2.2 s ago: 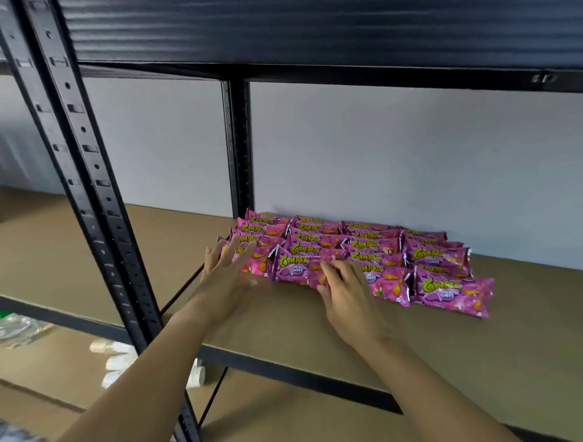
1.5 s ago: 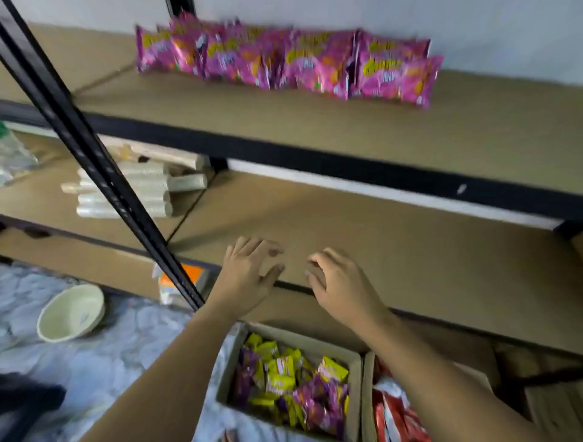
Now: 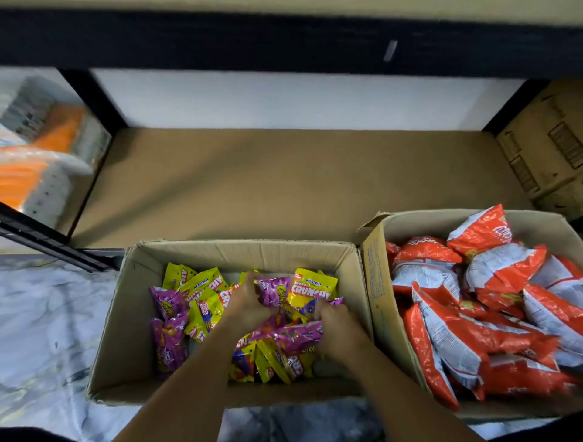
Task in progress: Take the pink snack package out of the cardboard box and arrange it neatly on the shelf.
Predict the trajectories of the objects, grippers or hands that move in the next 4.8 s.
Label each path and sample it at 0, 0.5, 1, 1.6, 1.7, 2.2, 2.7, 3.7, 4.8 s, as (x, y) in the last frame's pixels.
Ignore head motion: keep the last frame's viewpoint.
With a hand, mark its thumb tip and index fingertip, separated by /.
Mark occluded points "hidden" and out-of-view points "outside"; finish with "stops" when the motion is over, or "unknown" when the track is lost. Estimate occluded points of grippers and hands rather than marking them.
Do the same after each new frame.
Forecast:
pink Corntoz snack packet: (271, 292) (254, 227) hidden hidden hidden hidden hidden hidden hidden
pink Corntoz snack packet: (299, 336) (357, 270) hidden hidden hidden hidden hidden hidden hidden
left hand: (278, 310)/(266, 283) (254, 222)/(227, 167) unknown
right hand: (313, 338)/(315, 319) (382, 275)/(362, 221) unknown

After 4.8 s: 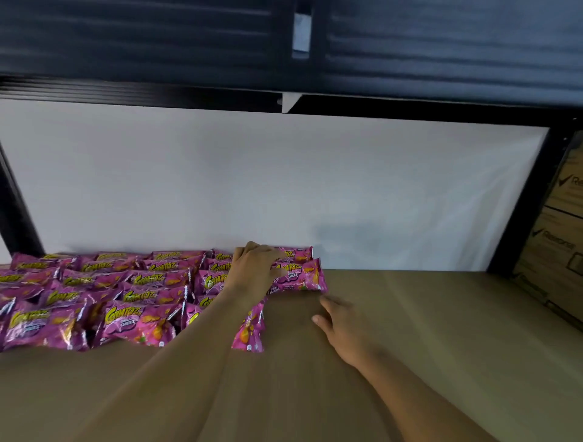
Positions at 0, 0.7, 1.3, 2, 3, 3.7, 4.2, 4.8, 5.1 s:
pink Corntoz snack packet: outside outside outside outside outside outside outside (221, 336) (228, 335)
pink Corntoz snack packet: hidden hidden outside outside outside outside (323, 386) (291, 287) (284, 284)
left hand: (286, 266)/(285, 250) outside outside outside outside outside (189, 415)/(188, 385) (204, 330)/(203, 311) (210, 333)/(204, 310)
right hand: (315, 310)/(320, 292) outside outside outside outside outside (316, 398)/(315, 347) (296, 290)/(283, 269) (283, 280)/(284, 266)

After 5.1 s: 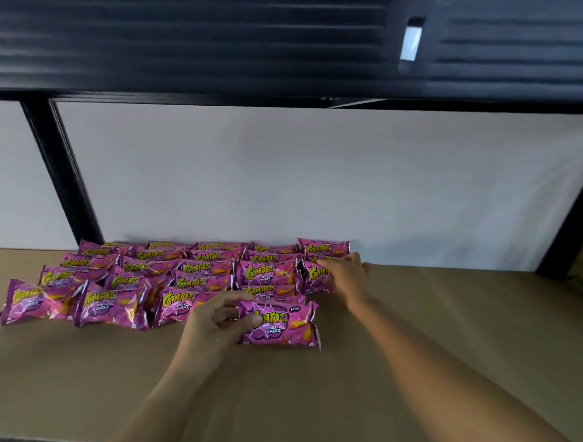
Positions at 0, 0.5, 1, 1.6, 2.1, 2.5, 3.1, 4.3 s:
pink Corntoz snack packet: (278, 323) (320, 317) (339, 295) (340, 294) (339, 288) stops
pink Corntoz snack packet: (321, 277) (330, 275) (334, 271) stops
left hand: (260, 320)/(254, 299) (305, 314)/(295, 293) (334, 289)/(321, 275) (327, 290)/(315, 267) outside outside outside outside
right hand: (322, 273)/(323, 260) (359, 285)/(353, 271) (371, 336)/(372, 311) (361, 347)/(363, 319) outside outside outside outside

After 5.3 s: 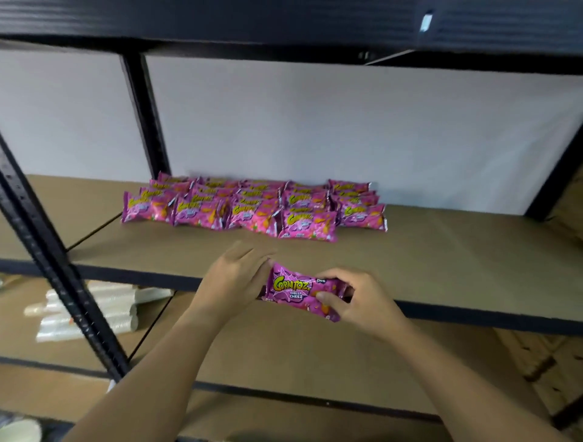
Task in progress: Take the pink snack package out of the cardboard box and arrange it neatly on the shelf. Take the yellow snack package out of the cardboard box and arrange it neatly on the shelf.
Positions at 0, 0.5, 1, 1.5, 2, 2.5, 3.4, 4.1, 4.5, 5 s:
pink Corntoz snack packet: (304, 292) (364, 238) (364, 221) stops
yellow Crunchy snack packet: hidden hidden hidden hidden hidden hidden outside outside (334, 405) (431, 312)
yellow Crunchy snack packet: outside outside outside outside outside outside outside outside (377, 416) (494, 322)
left hand: (268, 262)/(271, 251) (324, 234)/(326, 223) (327, 236)/(330, 223) (327, 239)/(327, 229) (308, 301)/(307, 295) outside/(277, 440) outside outside (337, 392)/(331, 386) (435, 294)/(430, 282)
right hand: (317, 297)/(315, 281) (374, 244)/(369, 231) (379, 224)/(375, 213) (379, 231)/(377, 210) (332, 309)/(335, 307) outside/(304, 433) outside outside (384, 428)/(386, 405) (496, 326)/(510, 286)

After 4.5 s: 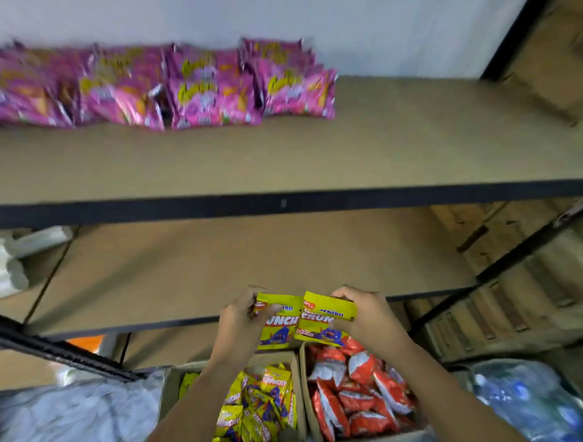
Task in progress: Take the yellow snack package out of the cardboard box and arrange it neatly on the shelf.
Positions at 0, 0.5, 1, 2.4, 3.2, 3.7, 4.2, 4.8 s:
yellow Crunchy snack packet: (277, 321) (388, 189) (405, 93) (351, 78) stops
yellow Crunchy snack packet: (325, 319) (470, 189) (493, 92) (398, 84) stops
left hand: (279, 306)/(272, 302) (393, 163)/(386, 145) (407, 57)/(397, 37) (364, 91)/(365, 75) (378, 92)/(377, 70) (343, 211)/(342, 204) (231, 376)/(231, 366) (233, 396)/(228, 380)
right hand: (333, 328)/(334, 306) (470, 195)/(494, 135) (488, 90)/(524, 25) (398, 88)/(394, 85) (403, 97)/(401, 86) (384, 205)/(381, 201) (269, 366)/(271, 355) (275, 380)/(278, 365)

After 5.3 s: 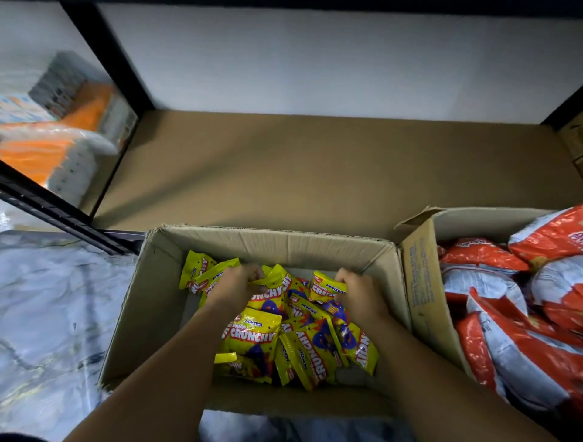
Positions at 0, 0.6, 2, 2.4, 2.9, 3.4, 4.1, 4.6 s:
yellow Crunchy snack packet: (268, 293) (388, 136) hidden hidden hidden hidden hidden hidden
yellow Crunchy snack packet: (329, 294) (518, 157) hidden hidden hidden hidden hidden hidden
left hand: (264, 292)/(259, 284) (383, 124)/(380, 104) unknown
right hand: (336, 295)/(337, 286) (515, 170)/(534, 148) unknown

